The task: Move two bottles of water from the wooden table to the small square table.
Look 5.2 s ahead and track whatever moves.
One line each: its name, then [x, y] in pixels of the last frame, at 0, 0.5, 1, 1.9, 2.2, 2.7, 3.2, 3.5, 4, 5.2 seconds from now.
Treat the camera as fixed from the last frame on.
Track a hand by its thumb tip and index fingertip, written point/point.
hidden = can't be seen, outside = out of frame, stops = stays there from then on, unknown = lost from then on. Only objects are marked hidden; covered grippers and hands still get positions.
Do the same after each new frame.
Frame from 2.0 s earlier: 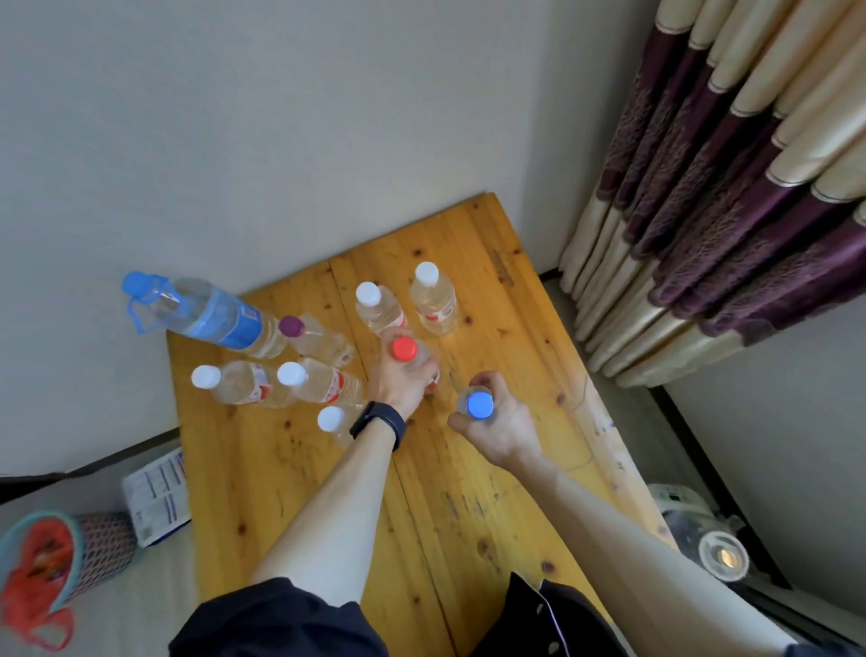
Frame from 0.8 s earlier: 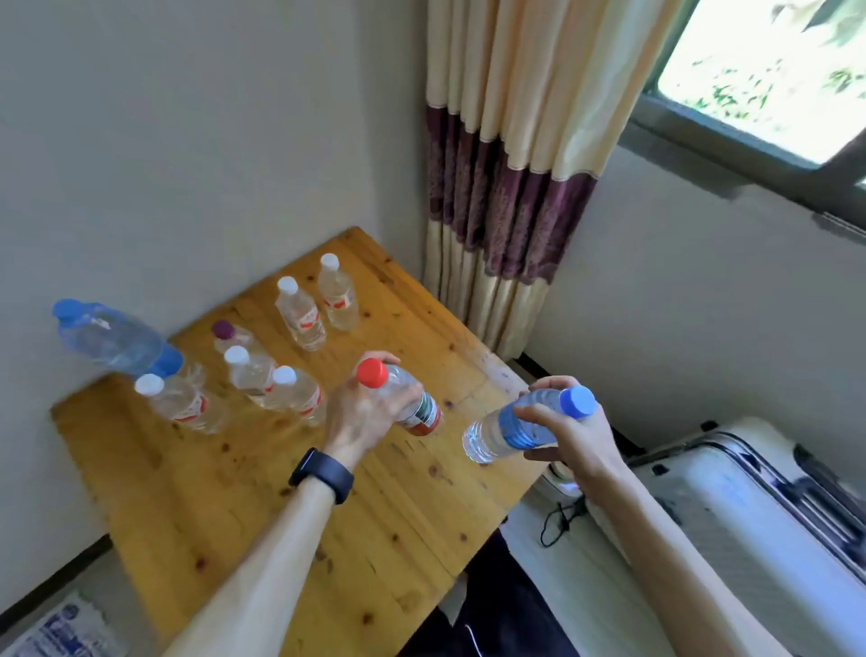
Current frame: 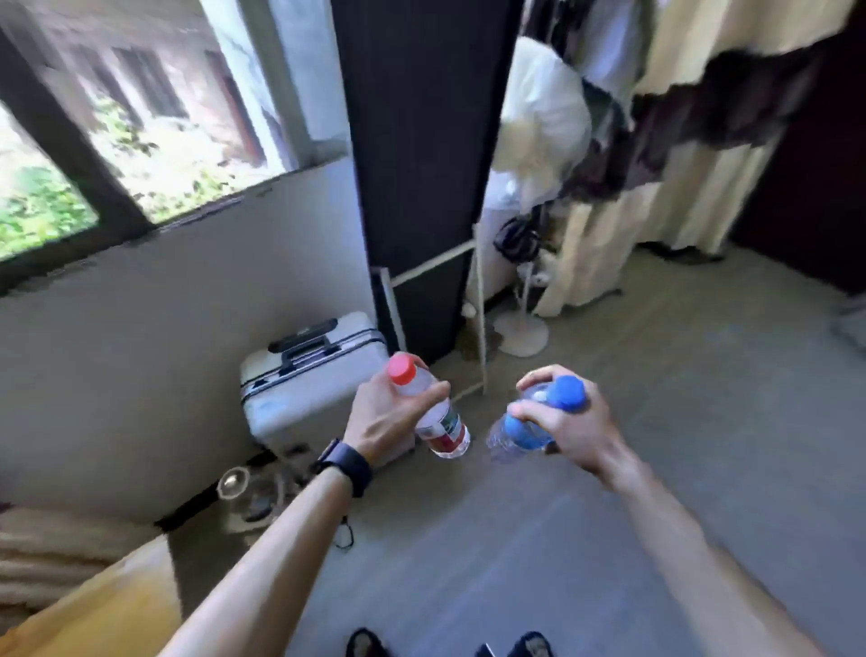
red-capped water bottle: [430, 408] outside outside outside outside outside outside outside outside outside
small blue-capped water bottle: [533, 420] outside outside outside outside outside outside outside outside outside
left hand: [449, 385]/[429, 381] outside outside outside outside outside outside outside outside outside
right hand: [512, 407]/[519, 390] outside outside outside outside outside outside outside outside outside

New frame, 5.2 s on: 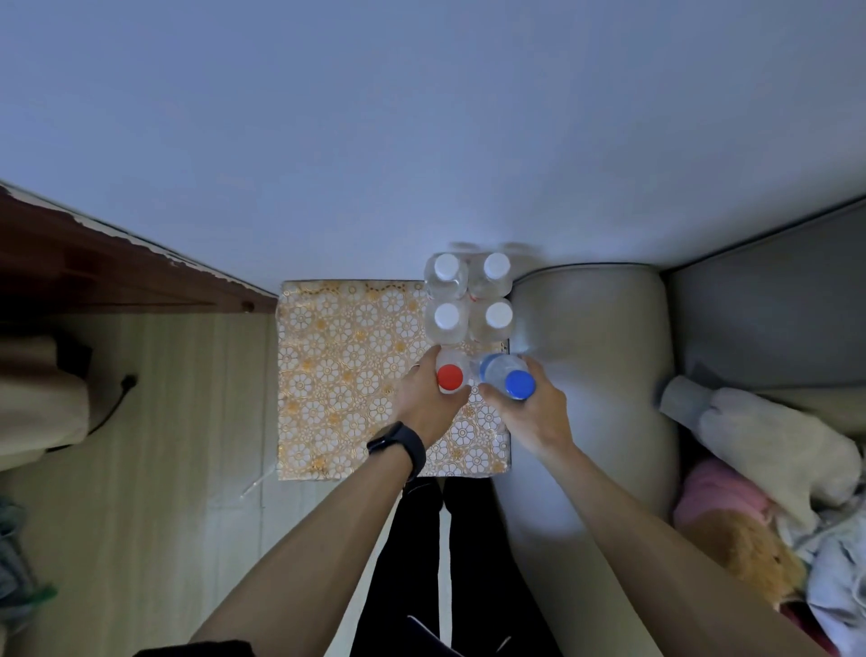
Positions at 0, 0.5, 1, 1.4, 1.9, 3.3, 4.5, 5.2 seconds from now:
red-capped water bottle: [452, 371] [451, 362] [445, 362] [447, 362] [444, 366] [451, 367] [424, 406] hidden
small blue-capped water bottle: [505, 375] [496, 360] [491, 363] [495, 362] [496, 365] [494, 363] [498, 388] hidden
left hand: [469, 381]/[441, 347] [468, 380]/[447, 353] [467, 377]/[449, 351] [472, 379]/[448, 347] [463, 394]/[426, 343] [460, 386]/[454, 344] [338, 430]/[325, 376] unknown
right hand: [481, 388]/[507, 362] [473, 373]/[494, 351] [468, 371]/[489, 349] [471, 378]/[489, 346] [478, 394]/[500, 350] [483, 364]/[498, 339] [407, 435]/[414, 403] unknown

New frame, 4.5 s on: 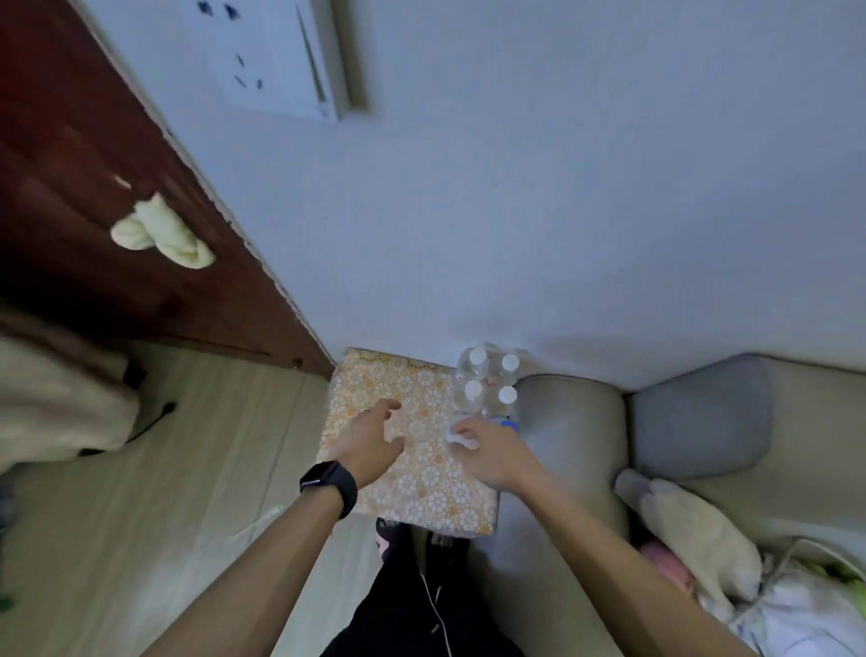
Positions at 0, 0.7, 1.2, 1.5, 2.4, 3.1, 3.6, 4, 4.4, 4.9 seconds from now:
left hand: [403, 436]/[399, 403] outside unknown
right hand: [449, 442]/[451, 430] outside unknown

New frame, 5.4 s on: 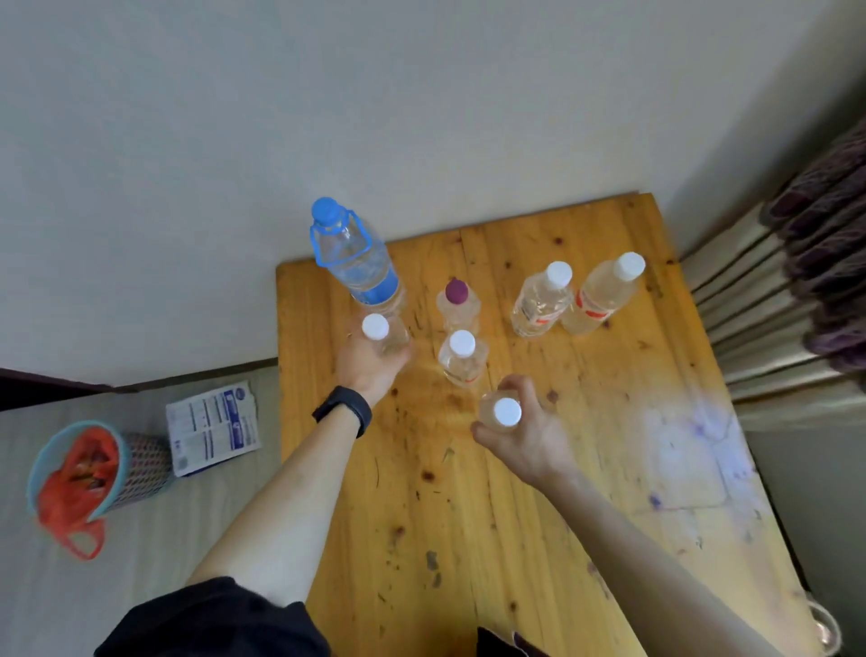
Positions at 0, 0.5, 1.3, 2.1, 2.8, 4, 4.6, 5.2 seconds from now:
white-capped water bottle with red label: [383, 335] [419, 455] [398, 472] outside hidden hidden hidden hidden
white-capped water bottle with red label: [501, 410] [501, 466] [517, 529] outside hidden hidden hidden hidden
left hand: [410, 349]/[399, 338] [454, 471]/[432, 439] [421, 500]/[401, 476] outside unknown
right hand: [474, 427]/[502, 389] [465, 484]/[496, 444] [482, 555]/[516, 529] outside unknown

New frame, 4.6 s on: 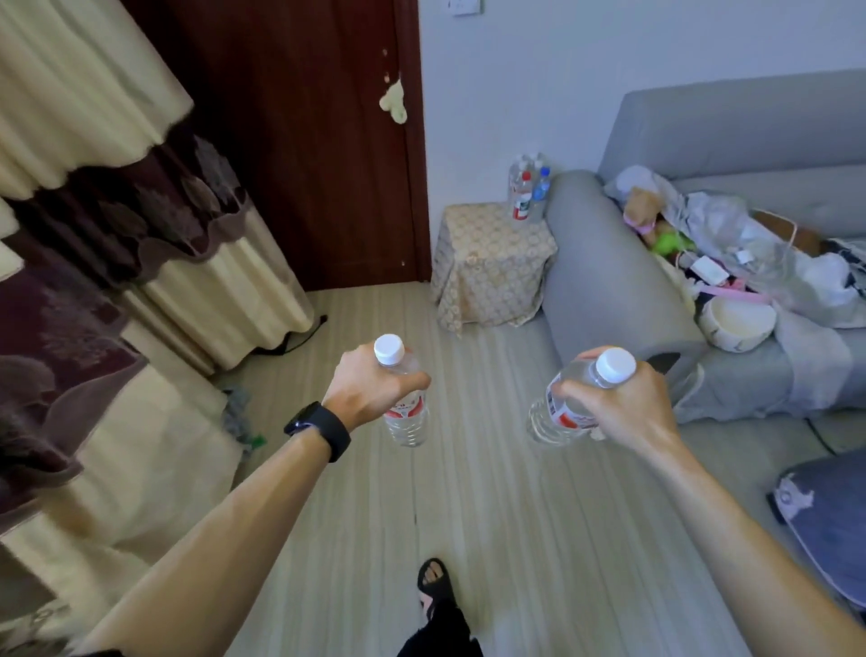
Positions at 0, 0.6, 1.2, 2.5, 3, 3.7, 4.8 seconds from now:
white-capped water bottle with red label: [401, 393] [492, 211] [489, 144] [485, 190] [482, 197] [484, 179] [487, 175]
white-capped water bottle with red label: [578, 398] [602, 204] [578, 133] [515, 190] [509, 196] [500, 174] [501, 165]
left hand: [425, 377]/[411, 380] [508, 200]/[498, 202] [501, 134]/[493, 134] [496, 188]/[487, 188] [494, 195]/[479, 194] [491, 180]/[479, 177] [492, 176]/[480, 176]
right hand: [560, 386]/[573, 372] [588, 199]/[599, 188] [566, 128]/[575, 124] [505, 182]/[511, 194] [500, 193]/[514, 196] [494, 169]/[504, 176] [499, 162]/[506, 159]

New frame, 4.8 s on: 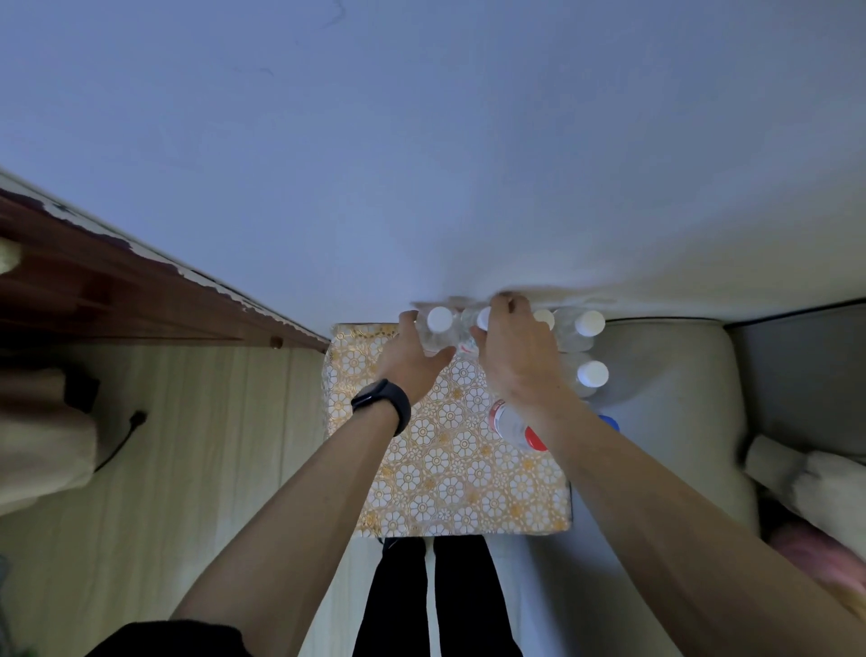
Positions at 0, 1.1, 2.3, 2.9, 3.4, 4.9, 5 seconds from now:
left hand: [449, 347]/[419, 319] [450, 350]/[433, 303] unknown

